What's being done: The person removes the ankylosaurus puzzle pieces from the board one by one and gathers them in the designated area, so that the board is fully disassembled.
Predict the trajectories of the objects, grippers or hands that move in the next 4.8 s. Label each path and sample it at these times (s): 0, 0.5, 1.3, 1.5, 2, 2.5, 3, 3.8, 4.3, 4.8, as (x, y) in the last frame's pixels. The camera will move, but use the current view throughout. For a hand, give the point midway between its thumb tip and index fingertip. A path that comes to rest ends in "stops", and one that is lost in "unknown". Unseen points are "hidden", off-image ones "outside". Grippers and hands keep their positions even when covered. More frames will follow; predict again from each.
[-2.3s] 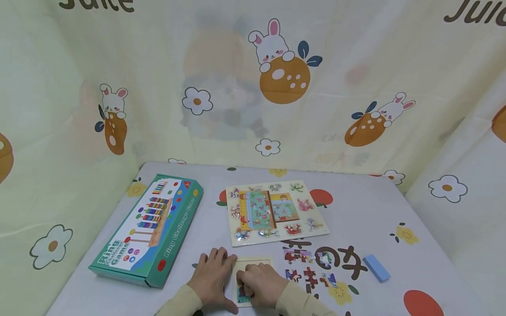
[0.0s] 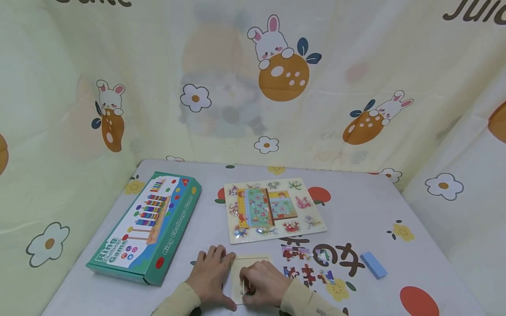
green corner jigsaw piece: (244, 287) (249, 284) (299, 297) (292, 298) (292, 301) hidden hidden hidden hidden (292, 304)
maroon and green jigsaw piece: hidden (248, 289) (248, 289) (248, 289) (248, 289) (248, 289) (248, 291) (248, 292) (246, 293) (271, 277)
right hand: (252, 288) (258, 282) (301, 291) (297, 295) (296, 299) (265, 286) (256, 287) (255, 289) (253, 291) (276, 275)

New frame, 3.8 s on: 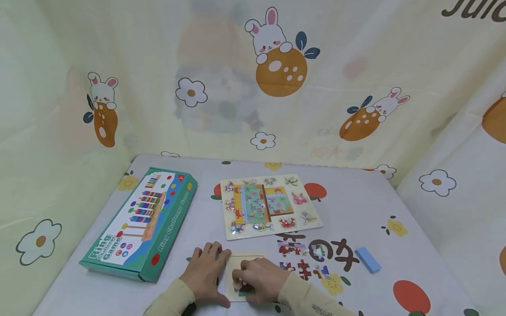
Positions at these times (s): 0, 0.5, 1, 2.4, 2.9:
maroon and green jigsaw piece: (244, 288) (243, 289) (268, 274) (296, 285) hidden
right hand: (252, 285) (250, 287) (273, 271) (296, 281) unknown

